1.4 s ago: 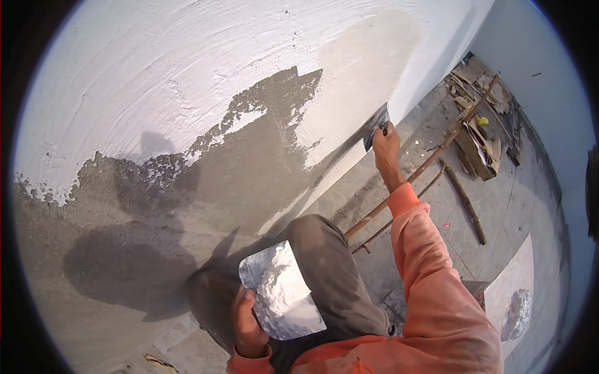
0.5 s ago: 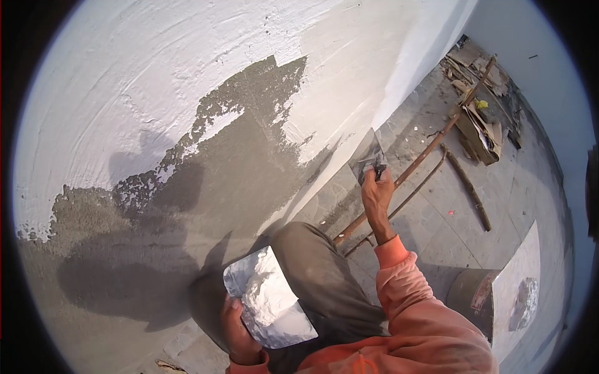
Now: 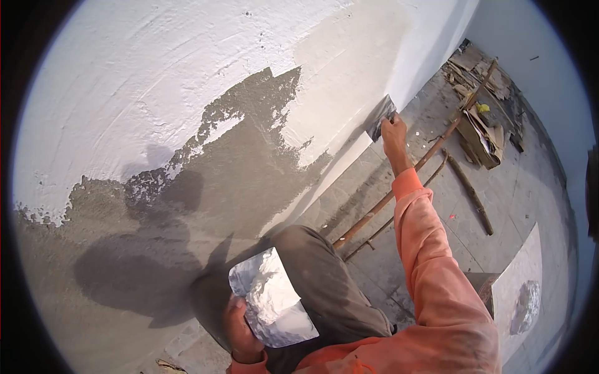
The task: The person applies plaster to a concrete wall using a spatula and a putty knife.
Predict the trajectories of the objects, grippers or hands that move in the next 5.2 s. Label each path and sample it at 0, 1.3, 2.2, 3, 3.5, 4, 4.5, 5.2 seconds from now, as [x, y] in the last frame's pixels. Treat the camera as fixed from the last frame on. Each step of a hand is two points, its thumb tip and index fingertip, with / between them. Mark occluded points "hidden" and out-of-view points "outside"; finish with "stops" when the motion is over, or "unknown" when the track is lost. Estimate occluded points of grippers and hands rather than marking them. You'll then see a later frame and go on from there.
wide steel putty blade with rounded corners: [272, 297] [267, 286] [348, 249] [324, 232] [315, 228] [311, 232] [329, 249] [336, 239]
rectangular steel scraper with dark grip edge: [380, 118] [320, 198] [370, 216] [388, 269] [402, 248] [379, 248] [373, 255] [399, 237]
left hand: [237, 302]/[250, 281] [234, 288]/[245, 265] [320, 238]/[330, 231] [294, 224]/[309, 216] [285, 225]/[294, 208] [281, 229]/[291, 214] [304, 232]/[320, 228] [305, 224]/[319, 218]
right hand: [385, 118]/[384, 111] [334, 206]/[333, 194] [375, 184]/[372, 211] [389, 245]/[390, 253] [421, 261]/[413, 247] [398, 267]/[386, 261] [375, 224]/[363, 224] [402, 202]/[388, 212]

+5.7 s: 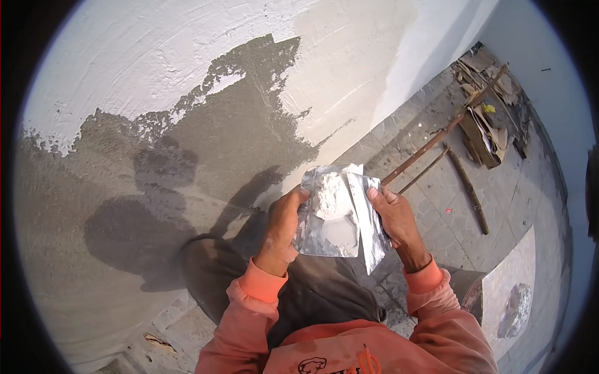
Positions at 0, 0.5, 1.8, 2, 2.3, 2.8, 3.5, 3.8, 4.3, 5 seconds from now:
wide steel putty blade with rounded corners: [328, 211] [318, 193] [326, 197] [309, 202] [284, 227] [263, 252] [256, 261] [256, 265] [257, 270] [259, 264]
rectangular steel scraper with dark grip edge: [370, 220] [407, 202] [380, 214] [394, 173] [375, 141] [358, 131] [309, 152] [343, 159] [368, 116] [337, 157]
left hand: [302, 194]/[317, 190] [290, 180]/[302, 170] [298, 195]/[309, 191] [281, 197]/[293, 190] [253, 221]/[268, 208] [232, 249]/[246, 233] [223, 259]/[239, 242] [222, 264]/[237, 244] [225, 271]/[236, 249] [227, 262]/[236, 239]
right hand: [369, 189]/[359, 194] [417, 220]/[412, 198] [403, 204]/[387, 199] [406, 169]/[401, 165] [384, 138]/[383, 132] [358, 131]/[359, 125] [299, 164]/[311, 143] [344, 165]/[345, 160] [366, 124]/[371, 116] [340, 171]/[341, 156]

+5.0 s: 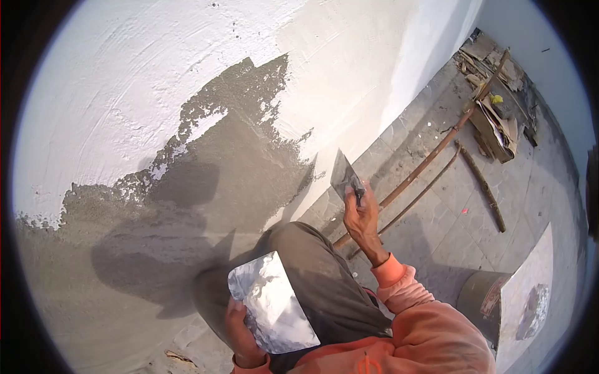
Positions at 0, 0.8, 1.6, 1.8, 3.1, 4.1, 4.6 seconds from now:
wide steel putty blade with rounded corners: [271, 303] [277, 305] [276, 306] [274, 305] [267, 314] [240, 281] [253, 303]
rectangular steel scraper with dark grip edge: [346, 178] [311, 173] [374, 97] [339, 131] [287, 174] [389, 144] [243, 367]
left hand: [237, 304]/[246, 278] [246, 309]/[253, 283] [244, 310]/[252, 283] [241, 309]/[249, 281] [231, 319]/[236, 291] [209, 270]/[228, 252] [226, 291]/[250, 276]
right hand: [350, 192]/[351, 175] [308, 193]/[316, 165] [371, 114]/[378, 94] [332, 152]/[344, 122] [294, 206]/[293, 169] [437, 170]/[433, 124] outside

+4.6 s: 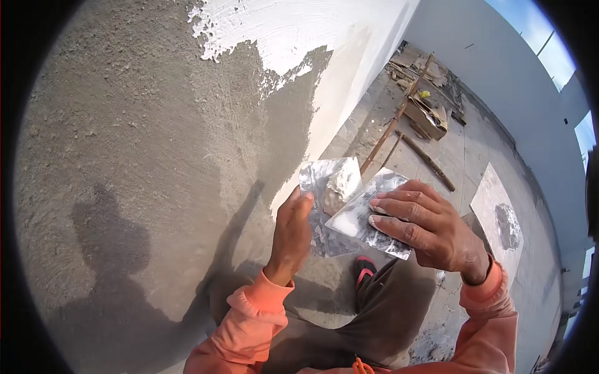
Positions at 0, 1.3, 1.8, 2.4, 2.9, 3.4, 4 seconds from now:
wide steel putty blade with rounded corners: [331, 201] [282, 267] [271, 325] [257, 328] [264, 326] [274, 238] [309, 235]
rectangular steel scraper with dark grip edge: [373, 212] [340, 179] [306, 182] [299, 155] [304, 117] [367, 151] [340, 221]
left hand: [309, 195]/[322, 181] [250, 269]/[256, 244] [237, 338]/[235, 311] [226, 345]/[218, 316] [234, 344]/[225, 313] [244, 254]/[245, 234] [316, 250]/[308, 234]
right hand: [405, 235]/[379, 219] [351, 176]/[347, 171] [311, 176]/[308, 175] [309, 139]/[304, 144] [316, 89]/[305, 97] [390, 143]/[372, 137] [359, 207]/[355, 213]

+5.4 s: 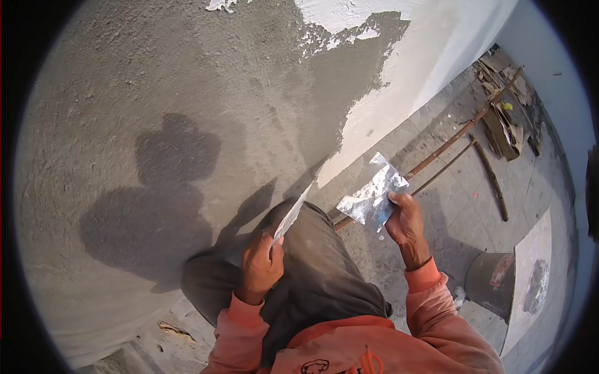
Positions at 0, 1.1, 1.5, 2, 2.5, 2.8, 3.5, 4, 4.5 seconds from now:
wide steel putty blade with rounded corners: [293, 214] [255, 222] [253, 225] [256, 227] [280, 233] [284, 201] [317, 224] [309, 220] [323, 238]
rectangular steel scraper with dark grip edge: [373, 194] [332, 137] [343, 98] [345, 26] [389, 109] [302, 269] [362, 219] [410, 192] [374, 232]
left hand: [279, 243]/[276, 231] [255, 252]/[251, 224] [253, 255]/[249, 226] [254, 256]/[249, 225] [249, 226]/[272, 203] [270, 211]/[296, 195] [294, 214]/[308, 196] [282, 213]/[301, 198] [307, 220]/[325, 212]
right hand: [393, 193]/[383, 180] [354, 122]/[344, 125] [366, 72]/[356, 78] outside/[353, 3] [447, 131]/[435, 80] [337, 298]/[296, 289] [380, 245]/[357, 229] [431, 175]/[415, 176] [385, 195]/[371, 208]

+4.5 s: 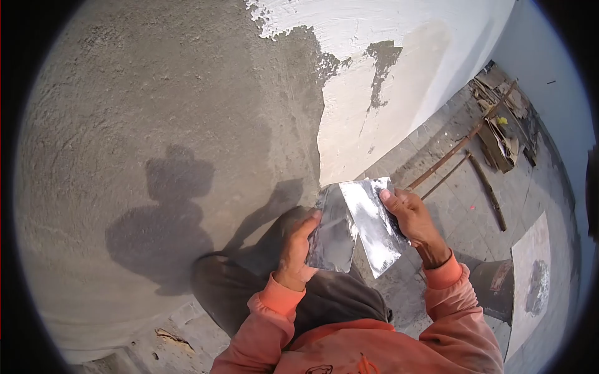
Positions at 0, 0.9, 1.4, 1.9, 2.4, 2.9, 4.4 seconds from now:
wide steel putty blade with rounded corners: [331, 230] [329, 216] [330, 210] [311, 195] [360, 212] [345, 212] [270, 247]
rectangular steel scraper with dark grip edge: [375, 224] [389, 190] [357, 236] [405, 221] [377, 231] [382, 195] [370, 162]
left hand: [318, 213]/[333, 208] [309, 205]/[325, 195] [325, 213]/[344, 205] [288, 208]/[288, 182] [347, 241]/[344, 223] [334, 243]/[330, 233] [247, 239]/[258, 231]
right hand: [384, 191]/[372, 205] [399, 210]/[388, 192] [372, 261]/[355, 255] [418, 227]/[411, 221] [384, 232]/[373, 226] [403, 188]/[396, 184] [375, 156]/[374, 156]

